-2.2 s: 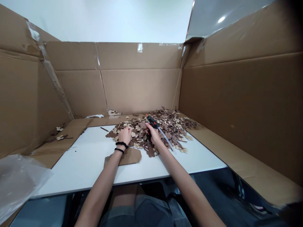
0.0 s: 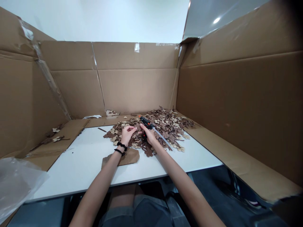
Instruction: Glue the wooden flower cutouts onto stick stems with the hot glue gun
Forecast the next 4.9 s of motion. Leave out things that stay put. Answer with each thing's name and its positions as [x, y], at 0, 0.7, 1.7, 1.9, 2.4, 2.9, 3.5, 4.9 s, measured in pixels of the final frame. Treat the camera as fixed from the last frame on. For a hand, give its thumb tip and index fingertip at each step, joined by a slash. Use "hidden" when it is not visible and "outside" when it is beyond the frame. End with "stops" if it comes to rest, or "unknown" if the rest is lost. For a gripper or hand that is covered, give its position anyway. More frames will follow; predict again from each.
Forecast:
left hand: [137, 128]/[135, 129] [138, 128]/[135, 129] [136, 128]/[135, 129] [136, 128]/[135, 129] [132, 126]/[131, 128] [132, 125]/[131, 127] [137, 129]/[136, 130] [135, 129]/[134, 131]

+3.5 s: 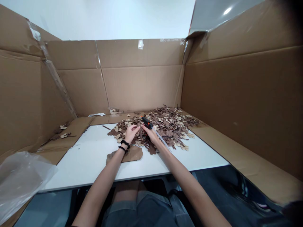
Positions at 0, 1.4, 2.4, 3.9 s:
black and orange hot glue gun: [147, 124] [149, 122] [157, 121] [151, 120]
wooden flower cutout with stick stem: [140, 126] [140, 127] [39, 152] [39, 152]
left hand: [141, 127]/[140, 128] [138, 127]/[138, 129] [147, 142]/[147, 140] [130, 142]/[132, 140]
right hand: [142, 126]/[142, 125] [145, 124]/[143, 123] [151, 120]/[151, 124] [147, 121]/[147, 125]

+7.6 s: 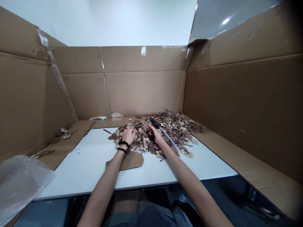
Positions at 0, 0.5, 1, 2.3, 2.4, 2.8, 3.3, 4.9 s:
left hand: [135, 131]/[136, 132] [140, 132]/[140, 133] [138, 131]/[139, 131] [142, 127]/[140, 129] [142, 127]/[140, 129] [143, 127]/[139, 126] [144, 129]/[143, 130] [144, 128]/[144, 129]
right hand: [149, 125]/[151, 128] [150, 125]/[151, 128] [150, 125]/[152, 128] [146, 127]/[146, 129] [146, 127]/[145, 128] stops

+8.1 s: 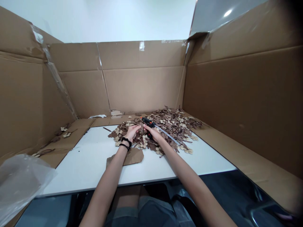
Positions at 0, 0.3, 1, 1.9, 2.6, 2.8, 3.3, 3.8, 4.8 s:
black and orange hot glue gun: [149, 123] [148, 123] [148, 123] [152, 121] [152, 121] [148, 122] [143, 125] stops
wooden flower cutout with stick stem: [142, 127] [142, 127] [135, 125] [65, 129] stops
left hand: [142, 126]/[141, 128] [143, 127]/[143, 129] [135, 123]/[133, 126] [142, 132]/[142, 133] [133, 125]/[135, 123] [132, 125]/[134, 123] unknown
right hand: [144, 126]/[144, 127] [143, 127]/[144, 127] [143, 125]/[146, 129] [147, 122]/[146, 126] [150, 120]/[147, 126] [150, 120]/[146, 127] [147, 122]/[144, 133] stops

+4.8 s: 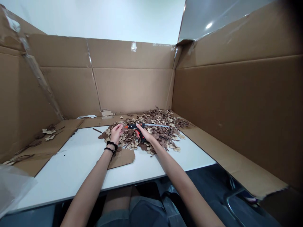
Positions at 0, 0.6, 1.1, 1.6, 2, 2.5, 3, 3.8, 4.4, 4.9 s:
black and orange hot glue gun: [134, 127] [138, 123] [141, 122] [152, 120] [150, 119] [142, 121] [145, 120] [149, 120] stops
wooden flower cutout with stick stem: hidden [129, 127] [132, 125] [143, 119] [141, 120] [134, 124] [136, 122] [140, 119] stops
left hand: [123, 125]/[123, 124] [126, 126]/[127, 125] [125, 128]/[129, 128] [130, 132]/[130, 129] [130, 128]/[128, 128] [132, 125]/[130, 125] [128, 126]/[127, 126] [132, 127]/[132, 129] [129, 124]/[131, 125] [129, 129]/[128, 129]
right hand: [137, 124]/[138, 134] [134, 126]/[137, 131] [137, 123]/[140, 129] [147, 119]/[148, 122] [146, 119]/[146, 122] [138, 123]/[139, 127] unknown

